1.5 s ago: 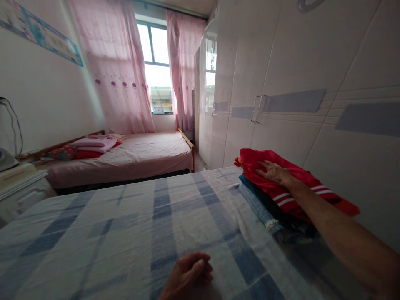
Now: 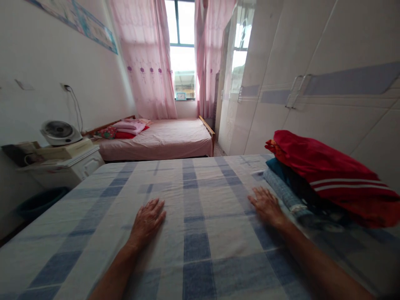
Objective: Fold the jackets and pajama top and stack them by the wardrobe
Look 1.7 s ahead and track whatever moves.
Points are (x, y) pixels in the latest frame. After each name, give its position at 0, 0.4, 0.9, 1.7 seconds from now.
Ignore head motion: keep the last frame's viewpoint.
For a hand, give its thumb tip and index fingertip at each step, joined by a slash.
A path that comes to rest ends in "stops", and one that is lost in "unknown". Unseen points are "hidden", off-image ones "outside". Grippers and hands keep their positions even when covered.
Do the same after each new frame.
left hand: (163, 211)/(164, 201) (163, 211)/(163, 201) (163, 209)/(165, 200) (219, 247)/(215, 250)

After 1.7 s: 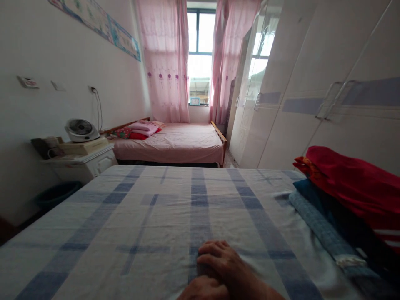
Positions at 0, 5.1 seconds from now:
red jacket with white stripes: (359, 182) (75, 206)
left hand: outside (48, 220)/(66, 206)
right hand: (206, 291)/(197, 269) (256, 222)/(254, 219)

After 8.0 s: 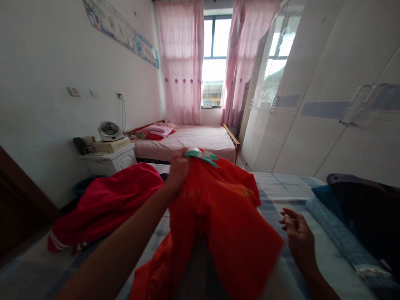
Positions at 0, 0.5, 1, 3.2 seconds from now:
orange garment with green print: (216, 212) (156, 211) (113, 209) (109, 200)
black jacket with purple patterned panel: (369, 212) (369, 212) (369, 212) (219, 230)
right hand: (285, 215)/(283, 210) (269, 219)/(268, 216) (268, 220)/(265, 217) (279, 213)/(277, 217)

